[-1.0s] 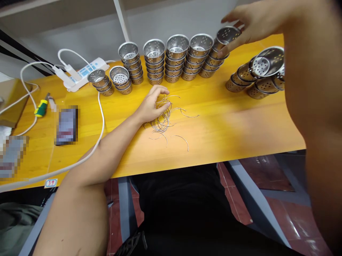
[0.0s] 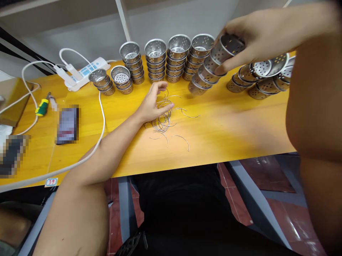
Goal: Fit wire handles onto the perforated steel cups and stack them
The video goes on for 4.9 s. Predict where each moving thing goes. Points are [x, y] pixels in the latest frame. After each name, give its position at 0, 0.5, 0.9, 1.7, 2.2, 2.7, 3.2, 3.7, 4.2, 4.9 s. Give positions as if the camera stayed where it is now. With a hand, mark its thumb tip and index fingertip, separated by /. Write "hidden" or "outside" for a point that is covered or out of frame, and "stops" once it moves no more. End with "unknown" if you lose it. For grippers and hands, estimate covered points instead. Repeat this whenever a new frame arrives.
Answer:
perforated steel cup: [229, 47] [168, 71] [168, 76] [195, 78] [180, 87] [193, 83] [191, 90] stops
perforated steel cup: [219, 58] [160, 75] [161, 79] [183, 82] [170, 90] [161, 91] [161, 90] [162, 90] [162, 90] [158, 92]
perforated steel cup: [211, 69] [154, 80] [154, 82] [144, 80] [140, 77] stops
short stack of steel cups: [199, 83] [149, 87] [149, 88] [144, 92] [140, 89] stops
left hand: [171, 107]/[167, 85] [164, 97]/[153, 70] [164, 99]/[156, 75] [154, 87]/[138, 70] [175, 112]/[171, 80] [165, 106]/[159, 81] [166, 102]/[161, 83] [166, 104]/[160, 81] stops
right hand: [208, 73]/[217, 54] [154, 89]/[150, 65] [155, 95]/[149, 68] [182, 93]/[179, 74] [167, 102]/[170, 78] [180, 92]/[182, 76] [174, 104]/[171, 94] [169, 116]/[166, 115] [168, 120]/[167, 122] [171, 113]/[164, 117]

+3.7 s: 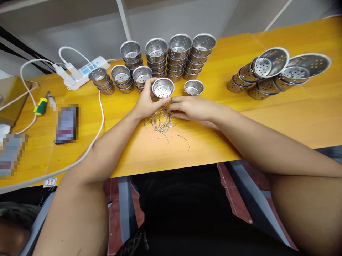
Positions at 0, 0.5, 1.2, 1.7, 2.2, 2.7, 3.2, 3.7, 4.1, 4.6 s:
perforated steel cup: [162, 90] [162, 90] [159, 91] [160, 89] [160, 92] [161, 92] [162, 93] [165, 99] [168, 102] [165, 93]
curved wire handle: hidden hidden [167, 113] [170, 108] [175, 98] [186, 78] [177, 98] [180, 92] [178, 95] [175, 80]
left hand: [166, 104]/[160, 81] [166, 104]/[161, 79] [168, 103]/[161, 79] [166, 102]/[159, 75] [169, 107]/[161, 83] [170, 107]/[162, 83] [169, 109]/[167, 81] [172, 114]/[170, 96] [176, 119]/[174, 96] [171, 108]/[162, 83]
right hand: [170, 115]/[166, 115] [168, 120]/[168, 122] [171, 113]/[164, 116] [170, 112]/[165, 111] [170, 113]/[172, 103] [186, 71]/[178, 85] [175, 102]/[172, 105] [178, 95]/[178, 94] [172, 98]/[177, 97] [176, 82]/[182, 82]

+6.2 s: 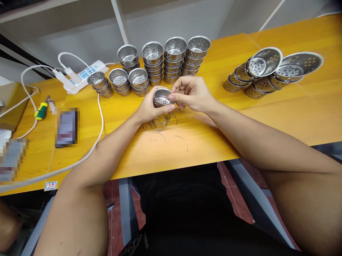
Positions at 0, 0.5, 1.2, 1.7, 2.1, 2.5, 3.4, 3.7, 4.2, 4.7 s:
perforated steel cup: [192, 89] [192, 89] [192, 89] [192, 89] [192, 89] [192, 89] [192, 89] [192, 89] [191, 89] [168, 98]
perforated steel cup: [163, 99] [163, 98] [164, 98] [164, 98] [161, 94] [162, 94] [211, 66] [211, 81] [213, 83] [216, 85]
curved wire handle: [166, 99] [167, 99] [166, 100] [166, 99] [165, 92] [163, 93] [211, 66] [211, 80] [213, 82] [215, 84]
left hand: [172, 111]/[167, 91] [172, 114]/[168, 92] [173, 113]/[168, 90] [173, 113]/[168, 90] [171, 110]/[162, 83] [170, 112]/[162, 83] [170, 112]/[167, 86] [169, 111]/[168, 90] [169, 112]/[168, 89] [170, 116]/[167, 83]
right hand: [167, 103]/[171, 96] [171, 110]/[172, 102] [169, 106]/[173, 100] [169, 106]/[173, 101] [170, 99]/[170, 95] [166, 112]/[160, 102] [203, 84]/[210, 53] [207, 96]/[214, 77] [187, 99]/[187, 74] [165, 115]/[160, 77]

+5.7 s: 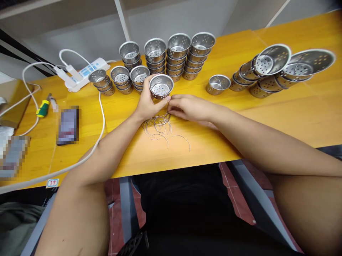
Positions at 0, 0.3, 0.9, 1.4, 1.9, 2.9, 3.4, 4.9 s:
perforated steel cup: [161, 87] [160, 86] [158, 87] [159, 91] [162, 90] [162, 93] stops
curved wire handle: [169, 112] [173, 108] [170, 95] [173, 80] [170, 79] [170, 80] [169, 82] [170, 84]
left hand: [167, 100]/[157, 73] [167, 101]/[156, 73] [167, 102]/[155, 74] [169, 104]/[161, 77] [167, 103]/[160, 75] [169, 108]/[161, 81] [172, 112]/[162, 77] [173, 112]/[166, 81]
right hand: [170, 112]/[170, 114] [177, 111]/[177, 109] [172, 98]/[176, 97] [173, 83]/[177, 82] [173, 81]/[175, 81] [172, 84]/[175, 83] [168, 88]/[173, 87] [166, 90]/[171, 87]

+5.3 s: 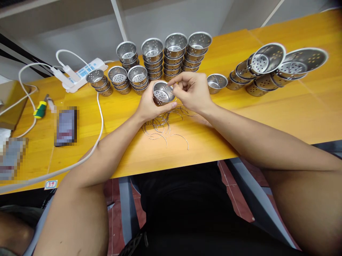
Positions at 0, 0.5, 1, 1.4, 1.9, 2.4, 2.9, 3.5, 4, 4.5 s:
perforated steel cup: [163, 93] [164, 92] [163, 92] [163, 90] [162, 90] [164, 91] [209, 68] [220, 77] [224, 76] [224, 76]
curved wire handle: [167, 87] [165, 92] [164, 93] [165, 90] [163, 88] [164, 90] [209, 68] [220, 76] [224, 75] [224, 75]
left hand: [172, 110]/[166, 83] [171, 108]/[168, 84] [171, 106]/[168, 85] [169, 103]/[164, 81] [168, 104]/[161, 79] [168, 107]/[163, 79] [174, 109]/[167, 81] [165, 96]/[159, 75] [149, 82]/[132, 64] [151, 82]/[142, 82]
right hand: [162, 87]/[167, 88] [166, 96]/[175, 89] [161, 100]/[173, 93] [166, 90]/[167, 85] [166, 101]/[161, 97] [164, 107]/[159, 92] [200, 84]/[198, 60] [211, 90]/[215, 77] [176, 100]/[170, 94] [175, 103]/[171, 99]

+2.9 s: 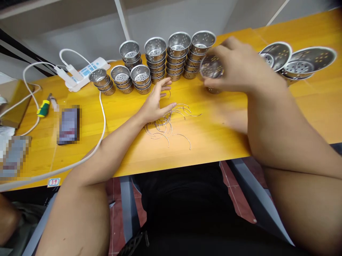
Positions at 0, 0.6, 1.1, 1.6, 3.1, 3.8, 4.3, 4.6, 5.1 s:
perforated steel cup: [212, 68] [224, 76] [228, 76] stops
perforated steel cup: [141, 75] [141, 75] [140, 75] [143, 75] [145, 80] [142, 72] [159, 88] [160, 89] [162, 90]
curved wire handle: [212, 68] [224, 76] [228, 75] stops
curved wire handle: hidden hidden hidden hidden [179, 107] [176, 107] [176, 89] [179, 79] [181, 74]
left hand: [176, 108]/[170, 80] [168, 95]/[161, 75] [151, 81]/[135, 63] [153, 81]/[144, 82] [156, 83]/[140, 70] [157, 82]/[135, 58] [173, 98]/[158, 77] [174, 98]/[158, 76] [175, 100]/[162, 79]
right hand: [202, 83]/[201, 59] [213, 90]/[218, 77] [178, 99]/[172, 93] [177, 103]/[173, 99] [186, 109]/[184, 108] [183, 106]/[181, 106] [175, 93]/[175, 93] [175, 82]/[176, 81] [174, 78]/[174, 72]

